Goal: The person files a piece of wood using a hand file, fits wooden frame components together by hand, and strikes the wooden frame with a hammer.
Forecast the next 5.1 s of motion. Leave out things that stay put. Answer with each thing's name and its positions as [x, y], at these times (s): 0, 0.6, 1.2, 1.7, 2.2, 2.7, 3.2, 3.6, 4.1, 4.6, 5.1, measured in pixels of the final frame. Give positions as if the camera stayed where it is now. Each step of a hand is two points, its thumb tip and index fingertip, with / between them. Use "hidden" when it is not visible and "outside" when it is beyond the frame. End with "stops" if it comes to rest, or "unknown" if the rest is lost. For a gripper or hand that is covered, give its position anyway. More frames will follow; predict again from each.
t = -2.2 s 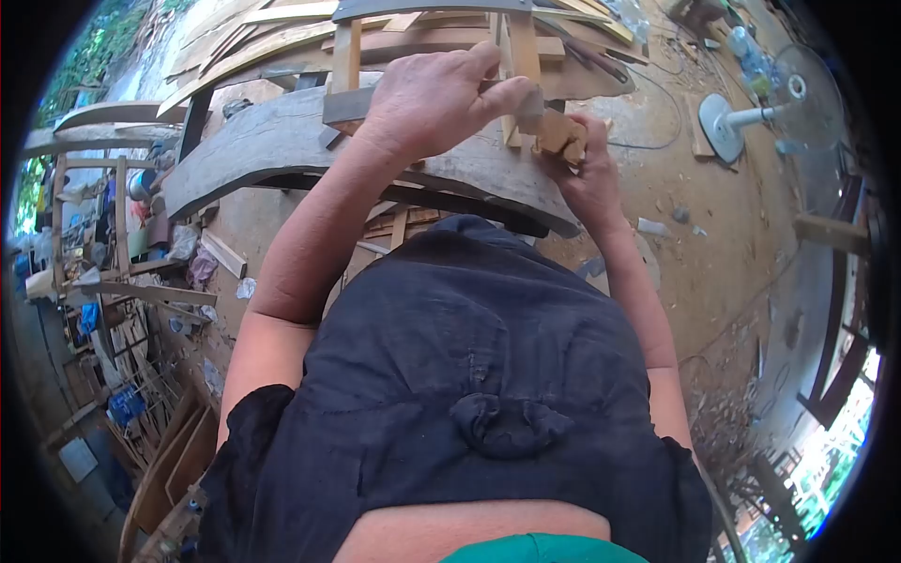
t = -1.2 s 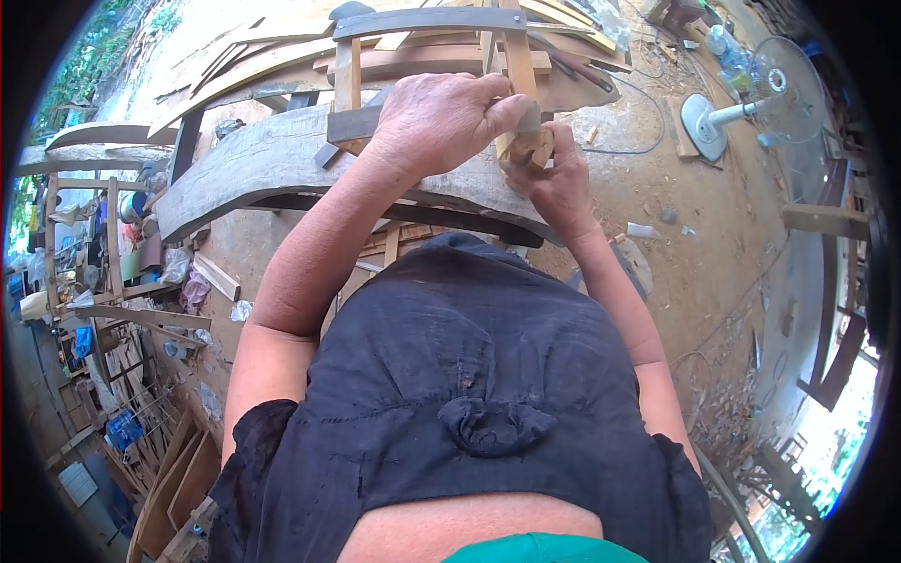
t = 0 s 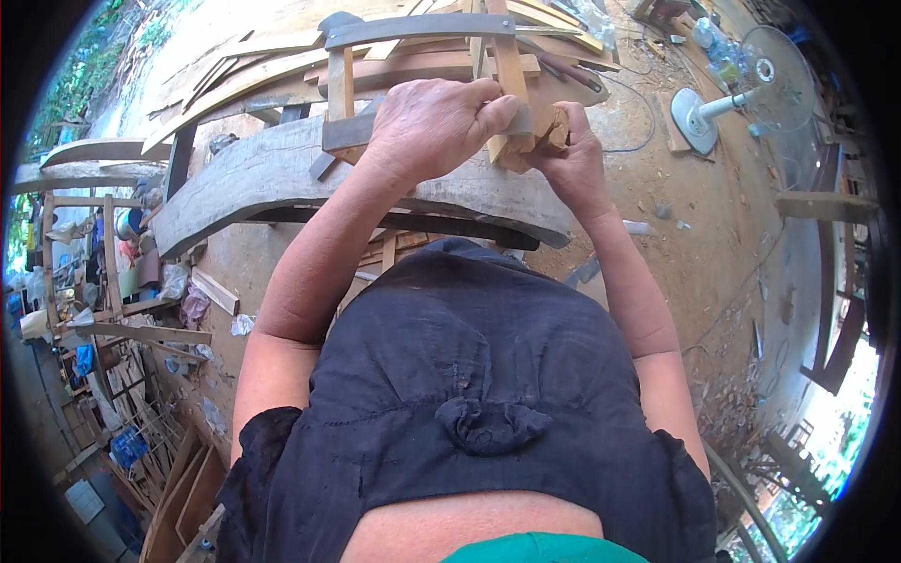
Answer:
dark flat wooden slat: [420, 128] [437, 121] [448, 118] [445, 117] [436, 118] [423, 120] [412, 121] [419, 120] [429, 117] [436, 113] [438, 113]
chunky wooden block: [545, 134] [529, 128] [526, 124] [518, 128] [528, 124] [531, 159] [548, 155] [530, 136] [541, 143] [527, 155] [525, 154]
left hand: [513, 102]/[487, 106] [515, 100]/[496, 90] [517, 98]/[490, 96] [513, 94]/[486, 90] [515, 96]/[485, 92] [510, 93]/[488, 98] [491, 89]/[480, 107] [500, 90]/[480, 107] [506, 92]/[474, 92] [504, 94]/[483, 94] [500, 94]/[482, 100]
right hand: [518, 145]/[545, 114] [522, 141]/[552, 119] [532, 137]/[554, 111] [526, 137]/[544, 108] [524, 136]/[544, 108] [515, 174]/[535, 139] [522, 169]/[543, 136] [504, 149]/[523, 118] [534, 131]/[554, 97] [517, 111]/[526, 104] [512, 120]/[533, 97]

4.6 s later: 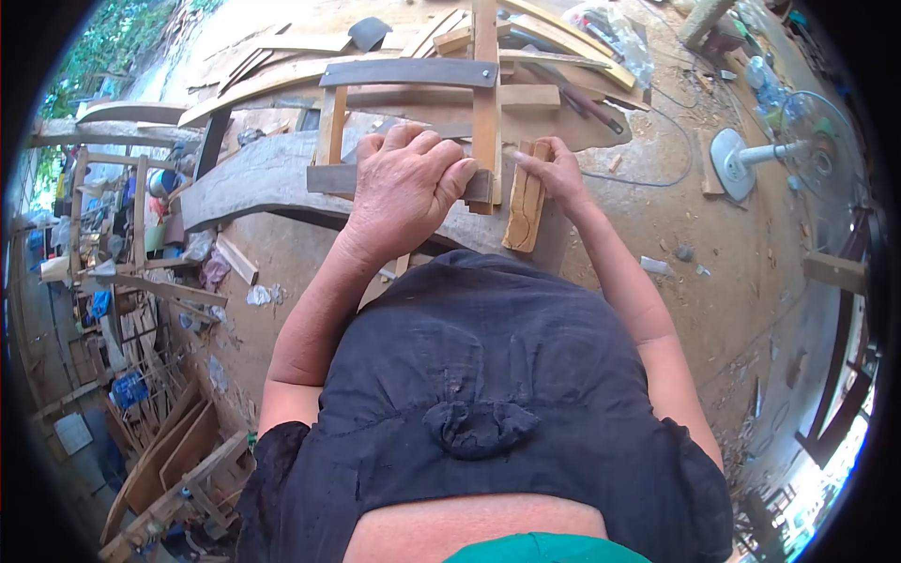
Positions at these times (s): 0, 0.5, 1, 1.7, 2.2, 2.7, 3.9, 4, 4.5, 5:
dark flat wooden slat: [398, 182] [401, 181] [314, 200] [326, 182] [335, 150] [325, 228] [355, 336] [357, 323] [359, 319] [360, 312]
chunky wooden block: [528, 196] [527, 195] [530, 196] [518, 123] [535, 58] [522, 44] stops
left hand: [466, 167]/[453, 159] [465, 164]/[450, 166] [364, 148]/[365, 126] [353, 128]/[357, 132] [343, 109]/[351, 121] [324, 197]/[319, 191] [342, 348]/[337, 345] [348, 348]/[340, 345] [355, 353]/[342, 344] [365, 348]/[347, 339]
right hand: [517, 156]/[533, 145] [511, 165]/[541, 138] [516, 184]/[539, 144] [512, 106]/[514, 94] [533, 42]/[541, 45] [577, 16]/[577, 22] [619, 40]/[611, 38] [615, 42]/[609, 37] [610, 44]/[608, 38] [606, 28]/[610, 33]

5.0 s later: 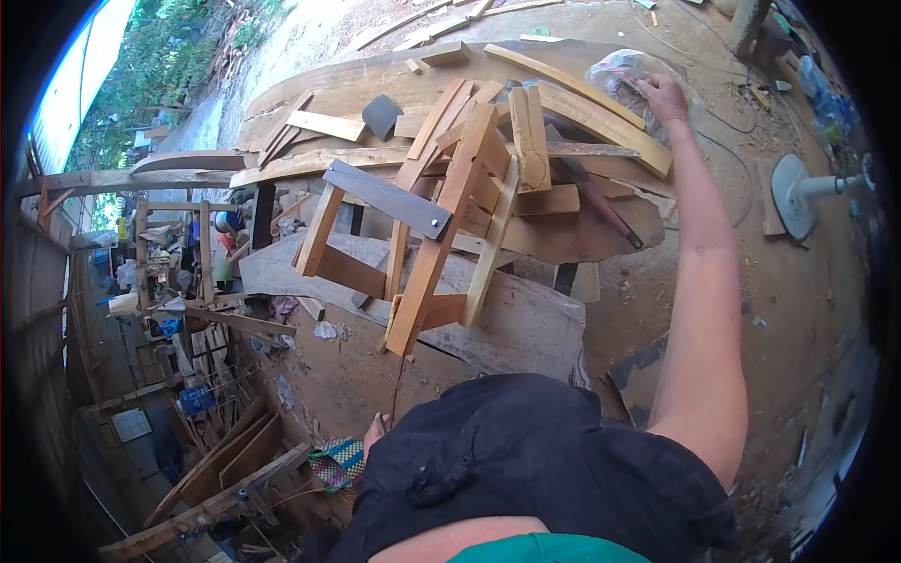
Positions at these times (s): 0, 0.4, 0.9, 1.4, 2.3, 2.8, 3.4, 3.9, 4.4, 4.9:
dark flat wooden slat: [396, 394] [397, 391] [399, 382] [441, 383] [480, 357] stops
metal nail: hidden hidden hidden [569, 301] [535, 356] [530, 358] [530, 349] [530, 359] [530, 350] [531, 350]
left hand: [397, 427]/[384, 414] [399, 426]/[386, 411] [389, 390]/[402, 386] [444, 374]/[449, 366] [510, 354]/[512, 348] [515, 362]/[513, 356] [528, 359]/[525, 354] stops
right hand: [637, 82]/[644, 86] [634, 84]/[641, 89] [638, 81]/[639, 90] [587, 302]/[587, 303] [536, 354]/[539, 356] [533, 353]/[539, 355] [533, 353]/[538, 351] [589, 224]/[591, 218] [616, 115]/[628, 100] [593, 211]/[598, 198]

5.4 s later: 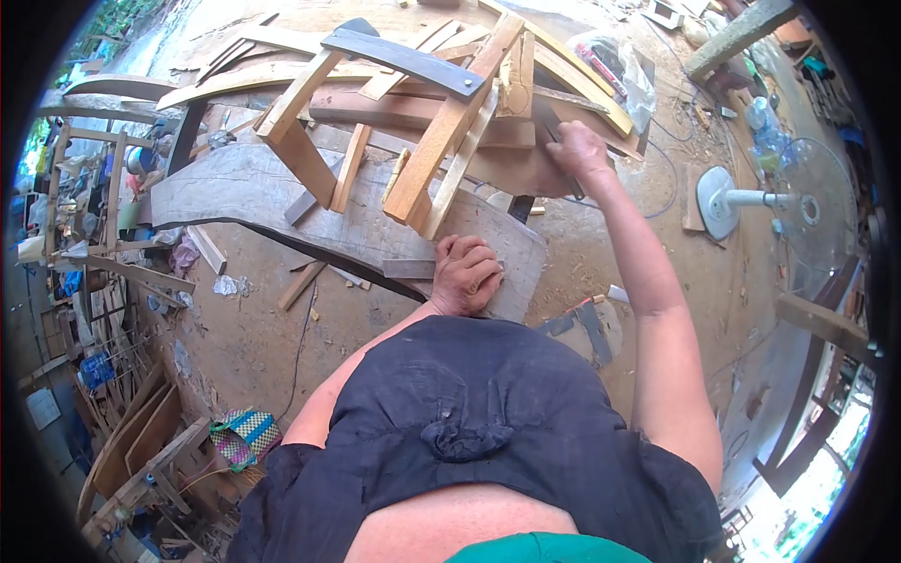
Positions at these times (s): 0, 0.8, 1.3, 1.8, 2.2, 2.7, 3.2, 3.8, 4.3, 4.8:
claw hammer: hidden hidden hidden [570, 46] [614, 48] [627, 252] [542, 317] [537, 314] [532, 305] [545, 325]
right hand: [557, 138]/[562, 132] [533, 67]/[532, 60] [530, 65]/[533, 55] [568, 51]/[573, 42] [597, 44]/[606, 52] [620, 227]/[615, 225] [530, 318]/[540, 294] [521, 316]/[530, 291] [522, 307]/[528, 284] [532, 328]/[539, 302]

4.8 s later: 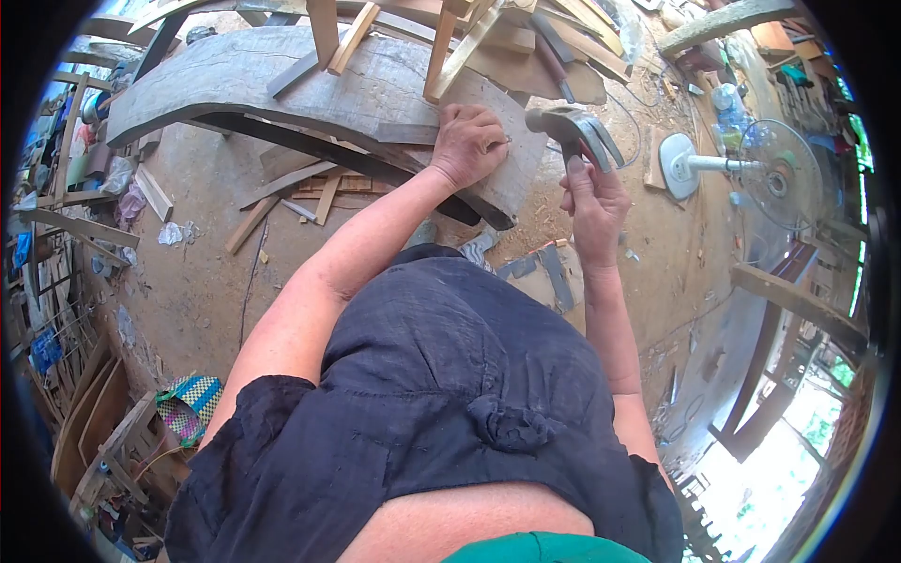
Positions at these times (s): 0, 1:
claw hammer: [579, 162] [548, 161]
right hand: [567, 162]/[571, 141] [540, 161]/[545, 143]

